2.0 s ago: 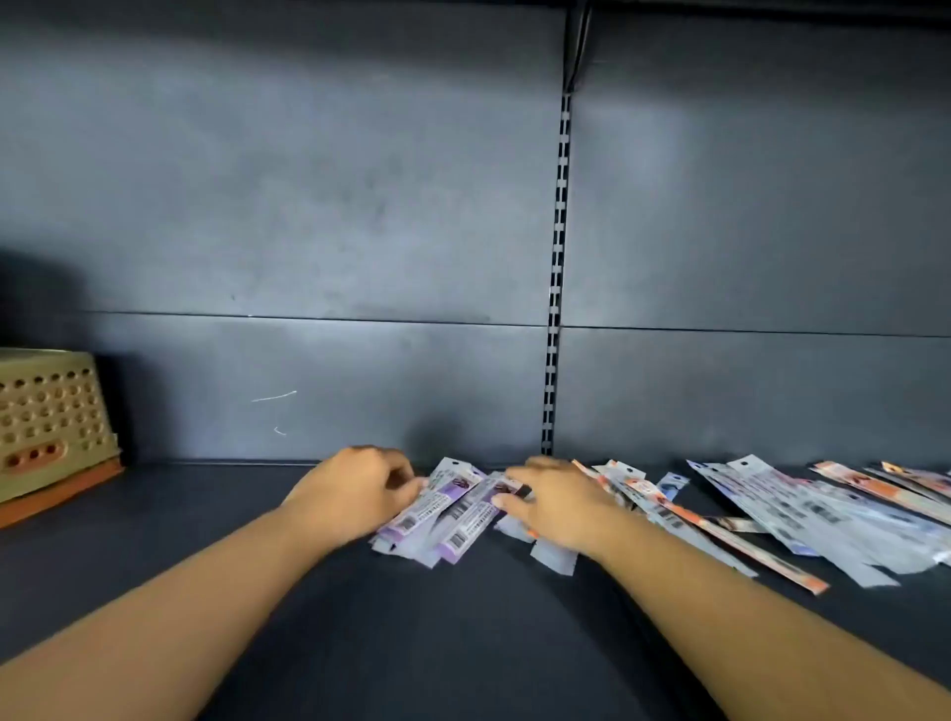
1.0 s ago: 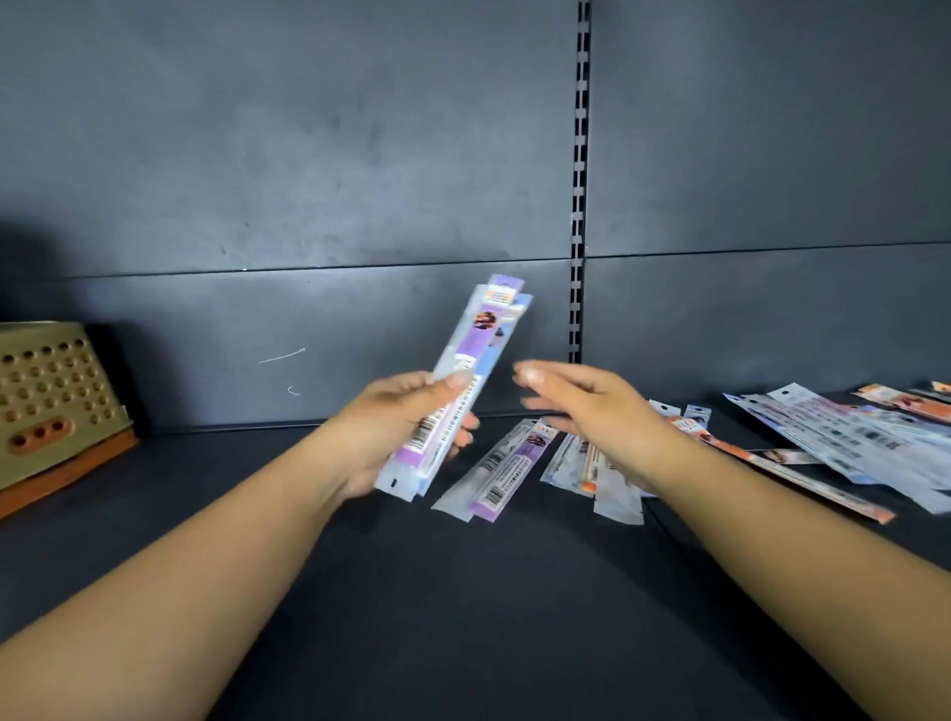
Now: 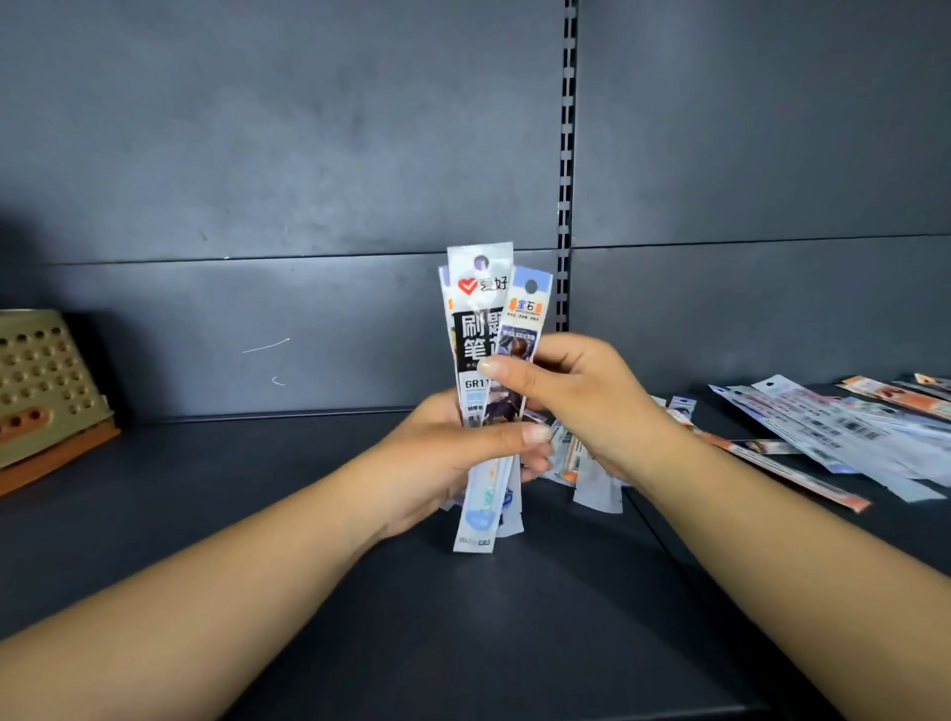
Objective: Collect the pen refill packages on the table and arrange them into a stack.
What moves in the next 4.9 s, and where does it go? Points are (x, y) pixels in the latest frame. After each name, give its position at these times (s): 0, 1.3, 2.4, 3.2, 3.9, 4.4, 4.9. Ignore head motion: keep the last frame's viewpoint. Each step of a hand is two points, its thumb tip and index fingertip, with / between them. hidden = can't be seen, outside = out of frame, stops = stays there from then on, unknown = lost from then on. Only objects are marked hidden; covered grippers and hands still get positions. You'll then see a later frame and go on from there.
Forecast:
bundle of pen refill packages: (489, 398) (459, 393) (488, 392) (486, 384) (505, 375) (494, 374) (484, 382)
purple pen refill package: hidden (515, 405) (527, 396) (545, 387) (522, 393) (508, 370) (491, 384)
red and white pen refill package: hidden (495, 395) hidden (505, 375) hidden hidden hidden
red and white pen refill package: (600, 471) (600, 471) (600, 471) (600, 471) (600, 471) (622, 461) (656, 440)
left hand: (546, 443)/(551, 423) (526, 435)/(521, 408) (551, 386)/(559, 364) (539, 386)/(549, 354) (557, 396)/(554, 375) (540, 387)/(531, 388) (534, 376)/(515, 385)
right hand: (474, 363)/(478, 377) (529, 357)/(524, 388) (522, 344)/(533, 354) (536, 343)/(552, 361) (555, 325)/(551, 325) (569, 438)/(592, 445) (615, 392)/(617, 392)

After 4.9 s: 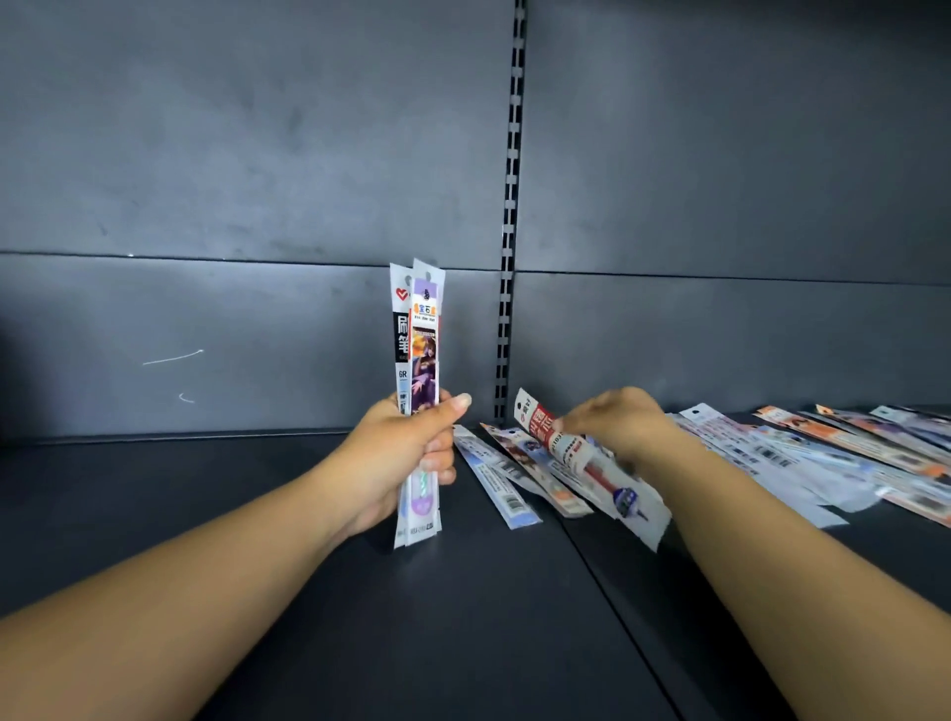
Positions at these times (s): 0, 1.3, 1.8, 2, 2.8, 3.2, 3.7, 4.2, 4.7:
bundle of pen refill packages: (418, 404) (432, 393) (435, 387) (449, 390) (400, 387) (407, 380) (411, 374) (402, 383) (399, 352)
red and white pen refill package: (591, 468) (448, 394) (454, 390) (468, 394) (416, 391) (422, 385) hidden hidden hidden
orange pen refill package: (536, 471) (534, 469) (509, 392) (499, 399) (424, 409) hidden hidden hidden hidden
black and white pen refill package: (513, 471) (513, 471) (513, 471) (513, 471) (525, 449) (463, 371) (425, 375) (407, 379) hidden
blue pen refill package: (495, 479) (495, 479) (495, 479) (495, 479) (495, 479) (495, 479) (495, 479) (501, 483) (435, 373)
left hand: (471, 399)/(450, 408) (481, 405)/(475, 398) (496, 375)/(476, 388) (511, 396)/(506, 400) (458, 378)/(443, 381) (462, 348)/(452, 376) (463, 354)/(457, 358) (449, 396)/(441, 396) (452, 327)/(447, 352)
right hand: (553, 417)/(555, 417) (535, 470)/(571, 472) (496, 401)/(494, 411) (484, 416)/(483, 422) (538, 433)/(545, 440) (478, 377)/(466, 384) (446, 410)/(446, 418) (491, 480)/(517, 477) (437, 384)/(410, 353)

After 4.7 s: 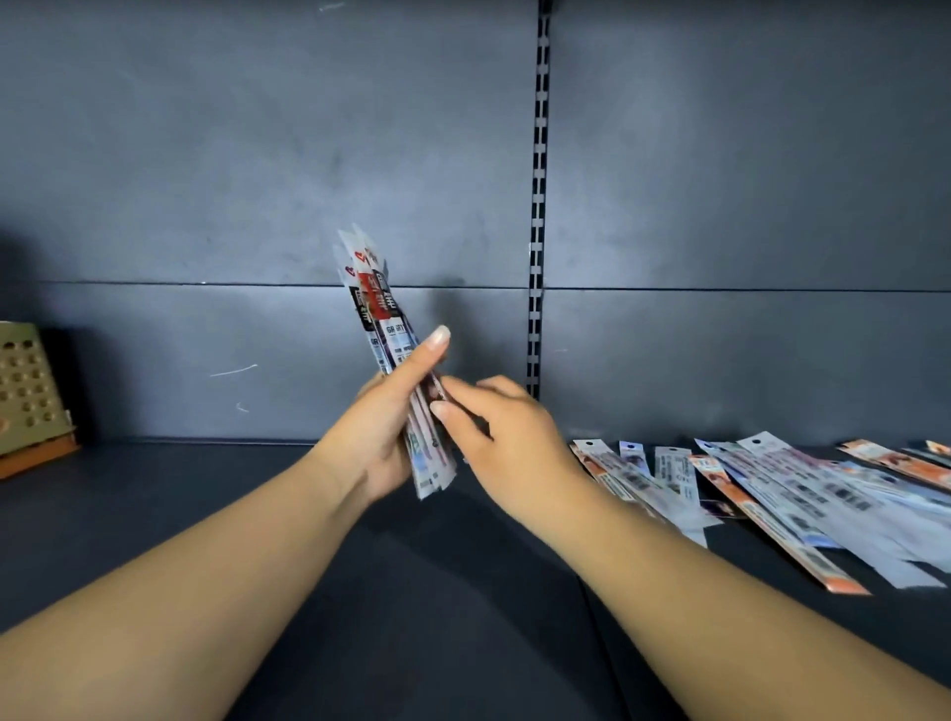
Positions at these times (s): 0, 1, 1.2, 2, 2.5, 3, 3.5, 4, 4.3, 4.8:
bundle of pen refill packages: (397, 363) (461, 400) (466, 413) (538, 381) (496, 369) (501, 388) (506, 360) (505, 390) (469, 392) (516, 378)
blue pen refill package: (428, 384) (478, 398) (484, 405) hidden hidden hidden hidden hidden hidden hidden
red and white pen refill package: (646, 488) (637, 495) (639, 480) (616, 391) (544, 375) (539, 387) hidden hidden hidden hidden
orange pen refill package: (609, 480) (609, 480) (609, 480) (609, 480) (609, 480) (595, 382) (529, 378) (517, 392) hidden hidden
blue pen refill package: hidden (588, 500) (588, 500) (588, 500) (588, 500) (588, 500) (588, 500) (586, 490) (583, 430) (552, 396)
blue pen refill package: hidden hidden hidden hidden hidden (672, 489) (672, 489) (672, 489) (672, 489) (653, 488)
left hand: (446, 338)/(449, 365) (514, 425)/(487, 425) (521, 430)/(496, 437) (605, 364)/(621, 378) (545, 360)/(548, 366) (562, 388)/(555, 384) (586, 368)/(572, 380) (543, 432)/(544, 410) (524, 396)/(512, 396) (587, 381)/(573, 394)
right hand: (436, 396)/(416, 366) (588, 477)/(621, 484) (611, 468)/(630, 485) (587, 374)/(586, 386) (598, 444)/(614, 467) (605, 409)/(589, 412) (554, 394)/(519, 395) (567, 493)/(607, 514) (590, 457)/(620, 470) (560, 446)/(578, 440)

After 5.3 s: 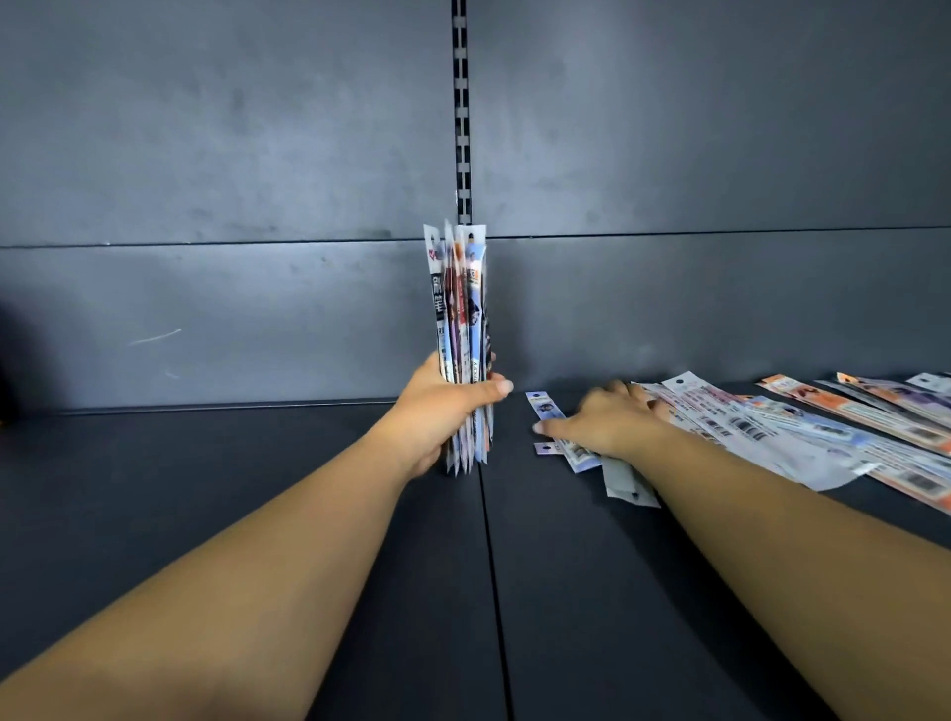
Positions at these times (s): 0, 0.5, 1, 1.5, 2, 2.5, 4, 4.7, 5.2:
bundle of pen refill packages: (462, 349) (418, 344) (438, 335) (436, 323) (451, 352) (434, 342) (556, 379) (569, 367) (492, 359)
blue pen refill package: (563, 431) (543, 342) (458, 323) (463, 329) hidden hidden hidden hidden hidden
purple pen refill package: (566, 447) (566, 447) (566, 447) (583, 448) (587, 427) (624, 342) (576, 393) (577, 378) (513, 360)
left hand: (512, 384)/(495, 356) (472, 336)/(456, 345) (492, 315)/(514, 337) (493, 351)/(483, 327) (500, 372)/(500, 352) (495, 345)/(472, 346) (610, 438)/(616, 393) (608, 440)/(624, 412) (552, 374)/(531, 379)
right hand: (533, 426)/(574, 419) (527, 337)/(522, 337) (486, 334)/(471, 317) (546, 446)/(547, 437) (560, 411)/(559, 426) (660, 260)/(647, 257) (518, 312)/(522, 303) (524, 344)/(529, 314) (575, 387)/(595, 394)

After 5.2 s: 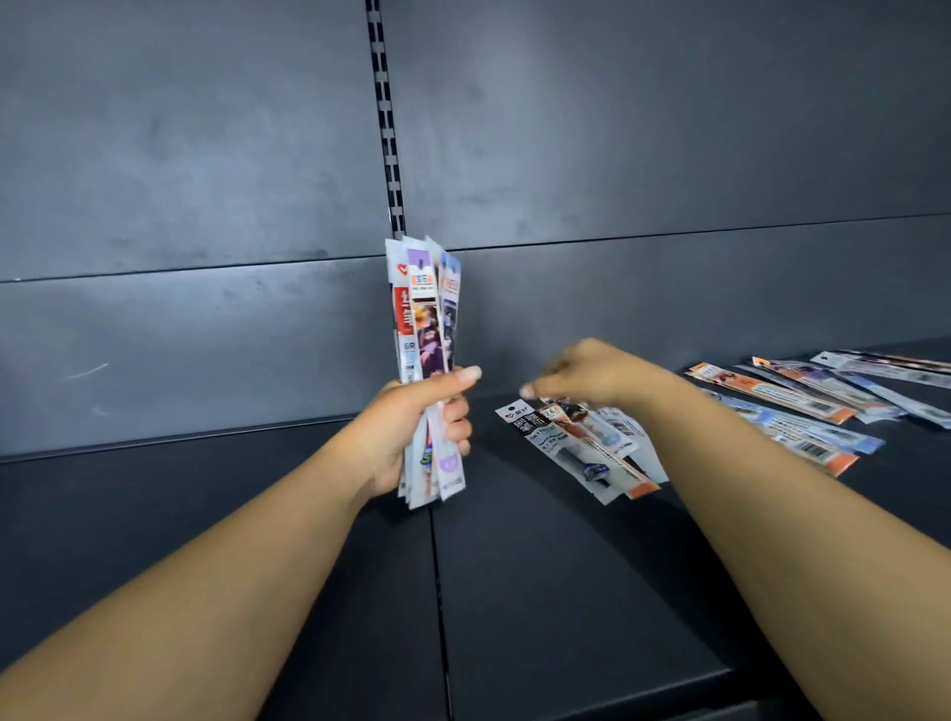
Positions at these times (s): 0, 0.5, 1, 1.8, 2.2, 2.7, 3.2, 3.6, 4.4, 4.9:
bundle of pen refill packages: (426, 372) (411, 377) (436, 366) (483, 392) (454, 375) (444, 376) (436, 366) (434, 359) (448, 379) (381, 340)
purple pen refill package: (435, 373) (417, 378) (433, 362) (464, 398) (446, 382) (436, 382) hidden hidden hidden hidden
black and white pen refill package: (562, 450) (518, 364) (472, 341) (489, 400) (474, 378) (456, 371) (439, 348) hidden hidden hidden
orange pen refill package: (599, 450) (599, 450) (599, 450) (599, 450) (599, 450) (565, 392) (475, 322) (459, 334) (472, 388) (399, 329)
blue pen refill package: (600, 427) (600, 427) (600, 427) (600, 427) (600, 427) (600, 427) (600, 427) (585, 417) (568, 407) (453, 345)
left hand: (484, 382)/(466, 387) (466, 372)/(458, 387) (508, 388)/(503, 378) (529, 473)/(549, 436) (493, 428)/(497, 395) (492, 400)/(482, 386) (506, 377)/(506, 369) (488, 375)/(512, 362) (493, 412)/(500, 383) (436, 331)/(468, 320)
right hand: (513, 391)/(534, 395) (502, 358)/(513, 377) (461, 322)/(456, 332) (448, 403)/(436, 379) (539, 389)/(567, 398) (529, 381)/(536, 390) (467, 323)/(474, 305) (447, 343)/(448, 347) (554, 416)/(579, 418) (439, 355)/(456, 375)

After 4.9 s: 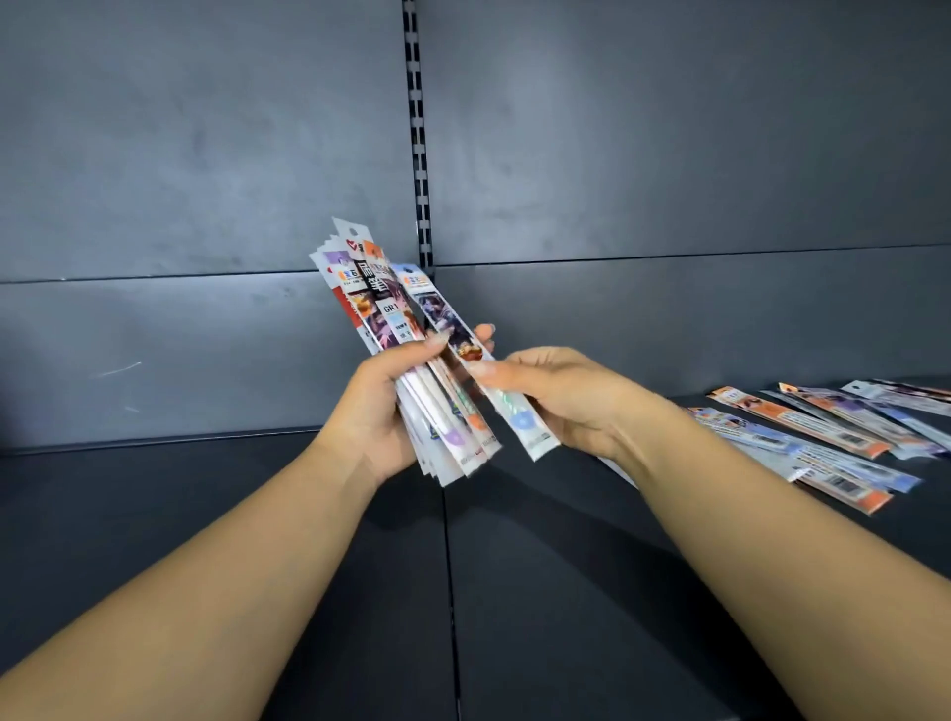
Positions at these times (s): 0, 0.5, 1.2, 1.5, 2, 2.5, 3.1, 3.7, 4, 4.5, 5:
bundle of pen refill packages: (406, 354) (373, 334) (467, 393) (481, 396) (441, 373) (441, 364) (488, 389) (734, 394) (738, 444) outside outside
blue pen refill package: (477, 363) (413, 346) (492, 386) (508, 400) hidden hidden hidden hidden hidden hidden hidden
red and white pen refill package: (647, 476) (647, 476) (647, 476) (615, 470) (527, 353) (463, 350) (560, 388) hidden hidden hidden outside
left hand: (459, 347)/(492, 337) (437, 340)/(424, 313) (509, 421)/(517, 391) (529, 442)/(535, 407) (508, 388)/(487, 382) (499, 373)/(505, 343) (534, 424)/(539, 397) (801, 463)/(762, 403) (805, 518)/(811, 492) outside outside
right hand: (462, 370)/(477, 392) (452, 439)/(468, 430) (602, 450)/(637, 448) (583, 464)/(618, 460) (503, 309)/(502, 346) (467, 345)/(466, 331) (569, 379)/(576, 388) (665, 332)/(695, 304) (694, 352)/(690, 350) outside outside

